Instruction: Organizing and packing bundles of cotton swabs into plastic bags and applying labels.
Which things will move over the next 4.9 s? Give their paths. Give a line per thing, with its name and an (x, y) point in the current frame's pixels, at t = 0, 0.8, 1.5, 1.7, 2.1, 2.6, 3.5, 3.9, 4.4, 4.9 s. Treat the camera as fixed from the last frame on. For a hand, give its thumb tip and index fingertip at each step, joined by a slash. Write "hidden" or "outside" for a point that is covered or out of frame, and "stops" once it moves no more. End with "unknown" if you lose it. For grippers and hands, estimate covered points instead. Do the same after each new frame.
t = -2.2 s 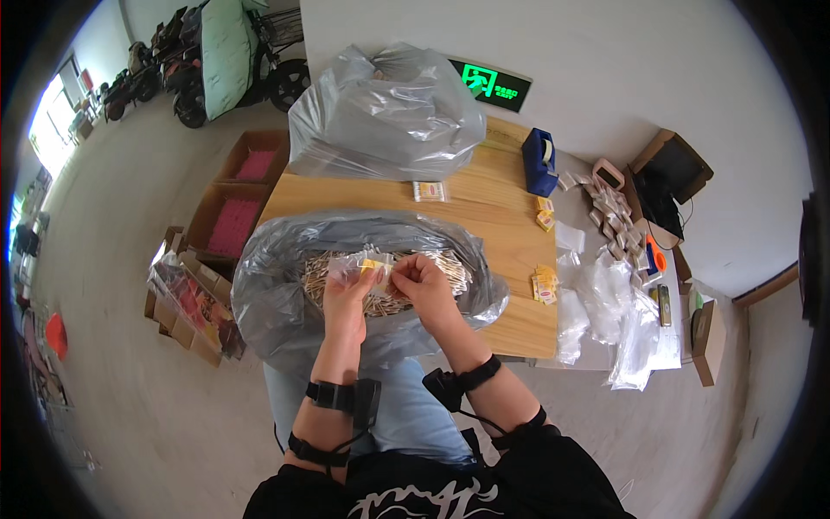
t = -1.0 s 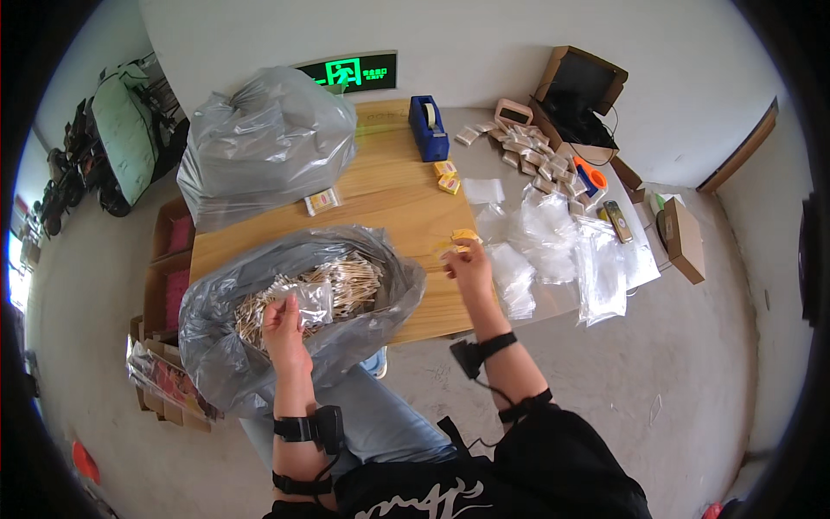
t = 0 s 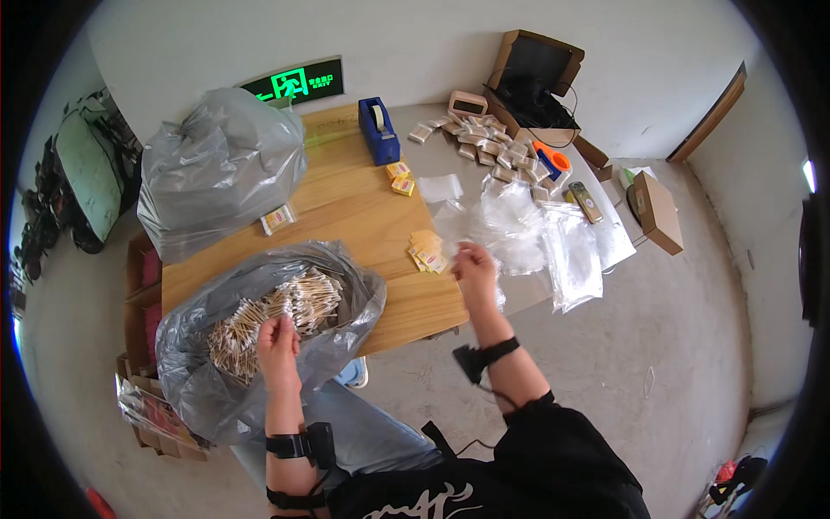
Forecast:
small clear plastic bag: (449, 249) (471, 260) hidden hidden hidden hidden hidden hidden hidden hidden
small clear cotton swab bag: (278, 219) (278, 219) (278, 219) (278, 219) (269, 223) (272, 245) (282, 300) (284, 311) (278, 323) (285, 319)
left hand: (285, 316)/(290, 323) (292, 377)/(259, 334) (299, 350)/(261, 317) (299, 348)/(262, 314) (295, 356)/(257, 324) (314, 337)/(277, 304) (275, 312)/(284, 318) (280, 320)/(288, 326) (286, 324)/(286, 331) (294, 327)/(290, 329)
right hand: (460, 253)/(458, 246) (459, 276)/(465, 254) (449, 240)/(455, 222) (354, 233)/(355, 223) (273, 247)/(262, 230) (323, 203)/(318, 189) (292, 288)/(293, 275) (299, 297)/(300, 274) (292, 327)/(283, 316) (303, 316)/(297, 304)

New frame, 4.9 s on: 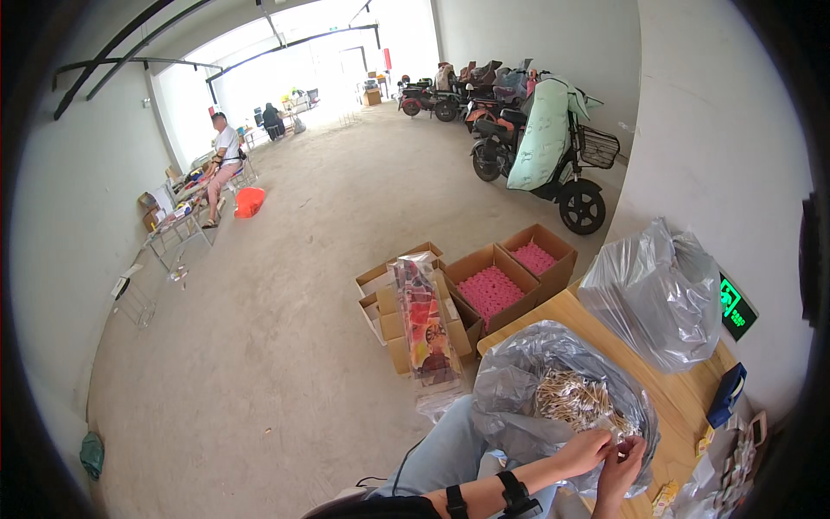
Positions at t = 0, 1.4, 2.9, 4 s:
small clear cotton swab bag: (619, 441) (599, 447) (606, 426) (610, 416)
yellow paper label: hidden (595, 444) (604, 427) (608, 418)
left hand: (609, 448)/(603, 444) (601, 429)/(598, 424) (609, 407)/(609, 406) (607, 398)/(601, 400)
right hand: (619, 450)/(629, 443) (602, 463)/(604, 459) (620, 418)/(621, 418) (621, 423)/(610, 421)

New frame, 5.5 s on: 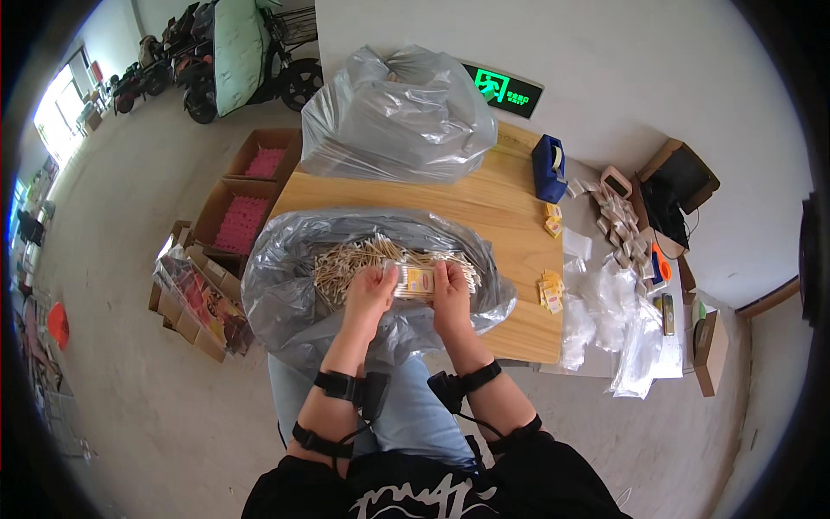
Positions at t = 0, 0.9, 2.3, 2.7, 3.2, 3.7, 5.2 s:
small clear cotton swab bag: (414, 280) (413, 283) (410, 291) (414, 293) (414, 289) (400, 277) (394, 302)
yellow paper label: (418, 280) (417, 282) (415, 293) (419, 295) (418, 289) (406, 276) (385, 280)
left hand: (394, 269)/(392, 281) (393, 281)/(393, 289) (386, 274)/(387, 278) (386, 275)/(387, 287) (389, 272)/(387, 284) (373, 256)/(371, 263) (367, 285)/(363, 293)
right hand: (442, 261)/(432, 270) (439, 266)/(429, 272) (437, 271)/(428, 274) (441, 272)/(430, 273) (442, 266)/(434, 269) (440, 264)/(430, 270) (419, 292)/(425, 293)

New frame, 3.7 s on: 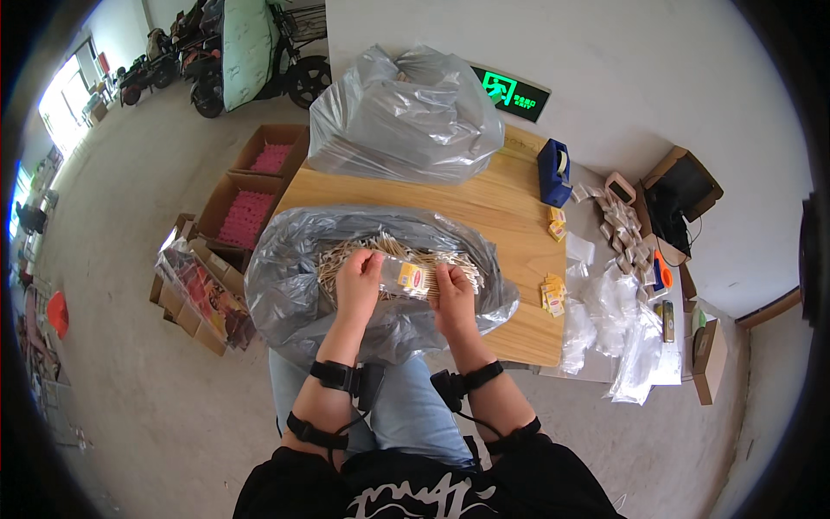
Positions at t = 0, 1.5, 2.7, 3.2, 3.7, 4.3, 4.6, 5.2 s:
small clear cotton swab bag: (405, 276) (399, 301) (570, 338) hidden hidden hidden hidden hidden
yellow paper label: (411, 275) (388, 278) (376, 281) (437, 312) (500, 324) (556, 298) (556, 305) (556, 305)
left hand: (379, 255)/(377, 261) (372, 283)/(368, 291) (382, 285)/(364, 279) (430, 305)/(426, 303) (407, 326)/(400, 304) (355, 349)/(346, 293) (341, 361)/(343, 298) (322, 311)/(332, 282)
right hand: (445, 265)/(435, 271) (424, 292)/(429, 293) (559, 350)/(563, 348) (490, 334)/(494, 322) (505, 327)/(503, 328) (554, 301)/(562, 295) (479, 329)/(489, 293) (452, 306)/(459, 276)

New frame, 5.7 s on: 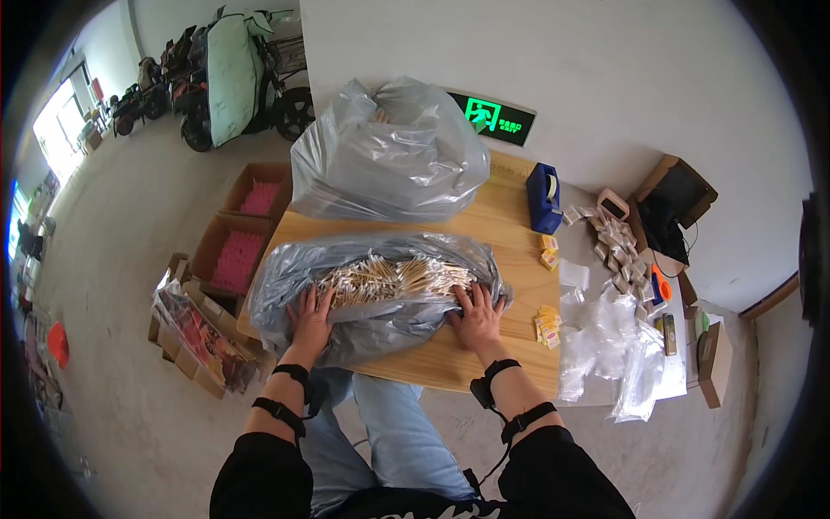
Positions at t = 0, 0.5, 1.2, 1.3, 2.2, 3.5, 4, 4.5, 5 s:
large gray bag of loose cotton swabs: (380, 291) (387, 274) (389, 276) (385, 279) (388, 293) stops
right hand: (451, 313)/(458, 287) (450, 303)/(459, 280) (454, 305)/(463, 280) (455, 308)/(464, 281) (475, 327)/(474, 306) (488, 326)/(487, 303) (495, 328)/(492, 309) (533, 339)/(533, 311) (598, 457)/(606, 444)

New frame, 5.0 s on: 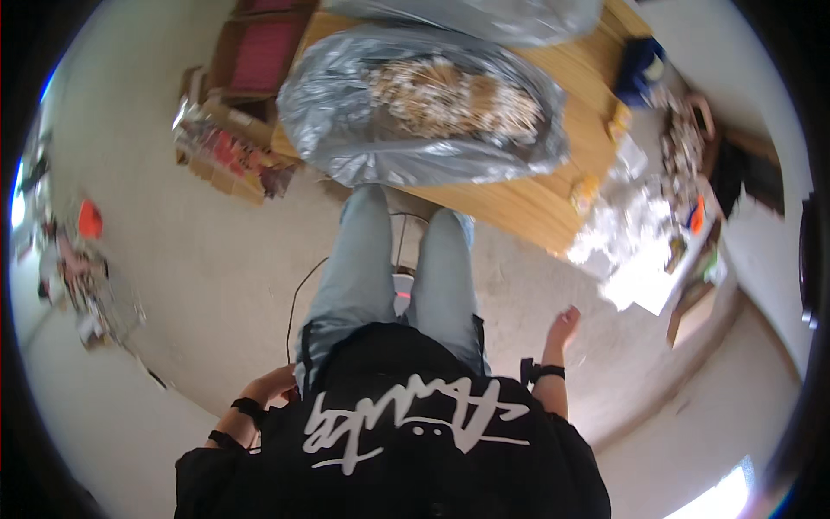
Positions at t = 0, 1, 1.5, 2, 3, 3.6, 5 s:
left hand: (308, 377)/(309, 377) (217, 302)/(216, 298) (165, 295)/(164, 287) (127, 252)/(133, 240) (308, 234)/(302, 213) (370, 285)/(351, 298) (618, 226)/(630, 211)
right hand: (561, 313)/(570, 306) (430, 358)/(431, 351) (327, 422)/(327, 429) (271, 411)/(266, 413) (609, 345)/(604, 339) (624, 329)/(622, 322) (634, 217)/(640, 221)

